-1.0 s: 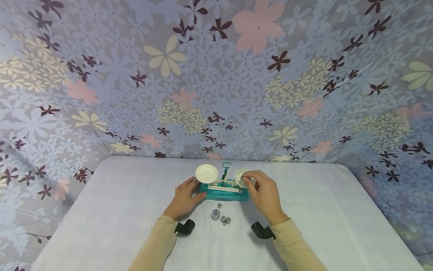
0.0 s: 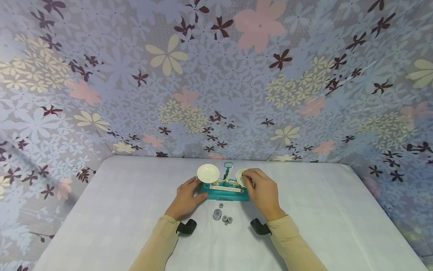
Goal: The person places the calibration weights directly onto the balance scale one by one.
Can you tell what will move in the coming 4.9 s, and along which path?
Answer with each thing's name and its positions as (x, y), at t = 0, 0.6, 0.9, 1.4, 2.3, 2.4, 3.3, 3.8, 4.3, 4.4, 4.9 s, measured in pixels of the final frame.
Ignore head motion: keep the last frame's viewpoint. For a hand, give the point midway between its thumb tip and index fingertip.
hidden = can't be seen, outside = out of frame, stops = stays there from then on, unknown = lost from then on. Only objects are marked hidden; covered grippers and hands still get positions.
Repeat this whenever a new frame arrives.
right hand: (248, 175) (246, 175) (246, 175) (246, 177) (239, 195) (238, 197) (233, 213) (233, 215) stops

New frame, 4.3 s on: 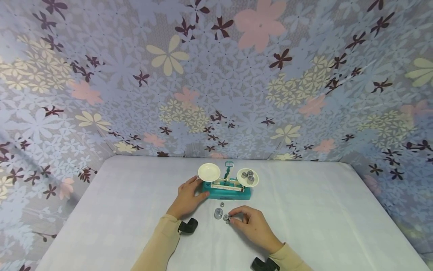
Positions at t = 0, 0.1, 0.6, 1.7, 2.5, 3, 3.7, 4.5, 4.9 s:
small steel calibration weight: (230, 218) (230, 218) (230, 219) (230, 218) (231, 216) (235, 209) (237, 205) (241, 197) (242, 193)
right hand: (234, 216) (235, 216) (235, 216) (236, 214) (238, 211) (241, 206) (243, 202) (246, 195) (247, 191)

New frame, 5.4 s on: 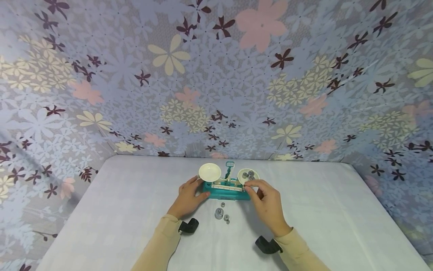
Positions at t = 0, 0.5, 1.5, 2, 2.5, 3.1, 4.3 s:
right hand: (250, 186) (250, 183) (251, 179) (250, 179) (250, 179) (249, 178) (228, 193)

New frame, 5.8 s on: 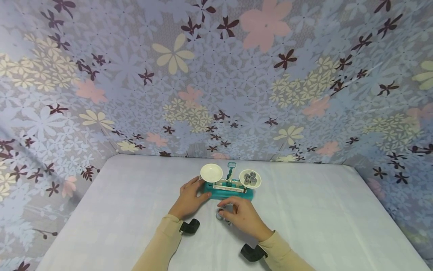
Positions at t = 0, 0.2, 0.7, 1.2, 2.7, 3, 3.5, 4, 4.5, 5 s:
large steel calibration weight: (220, 215) (220, 215) (220, 215) (220, 215) (218, 213) (218, 210) (218, 206) (219, 199) (216, 190) (213, 183)
right hand: (224, 208) (224, 209) (224, 210) (224, 210) (223, 206) (224, 205) (224, 202) (224, 195) (222, 189) (221, 180)

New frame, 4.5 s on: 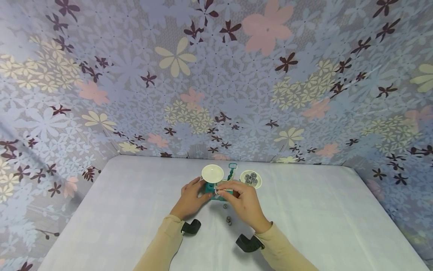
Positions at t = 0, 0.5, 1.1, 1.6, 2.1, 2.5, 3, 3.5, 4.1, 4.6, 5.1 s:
large steel calibration weight: (217, 191) (215, 184) (212, 178) (210, 174) stops
right hand: (224, 190) (222, 181) (219, 173) (216, 170) (214, 168) (213, 167) (214, 166) (214, 165) (216, 166) (221, 174) (224, 188)

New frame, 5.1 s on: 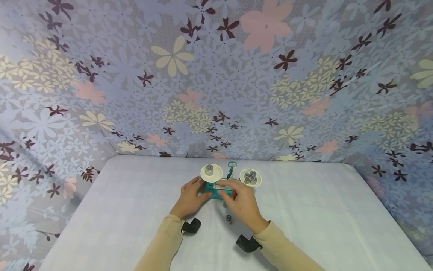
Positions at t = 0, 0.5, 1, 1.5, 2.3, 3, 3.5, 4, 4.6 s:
right hand: (223, 187) (226, 197) (230, 205) (230, 210) (231, 215) (231, 215) (231, 215) (231, 214) (232, 211)

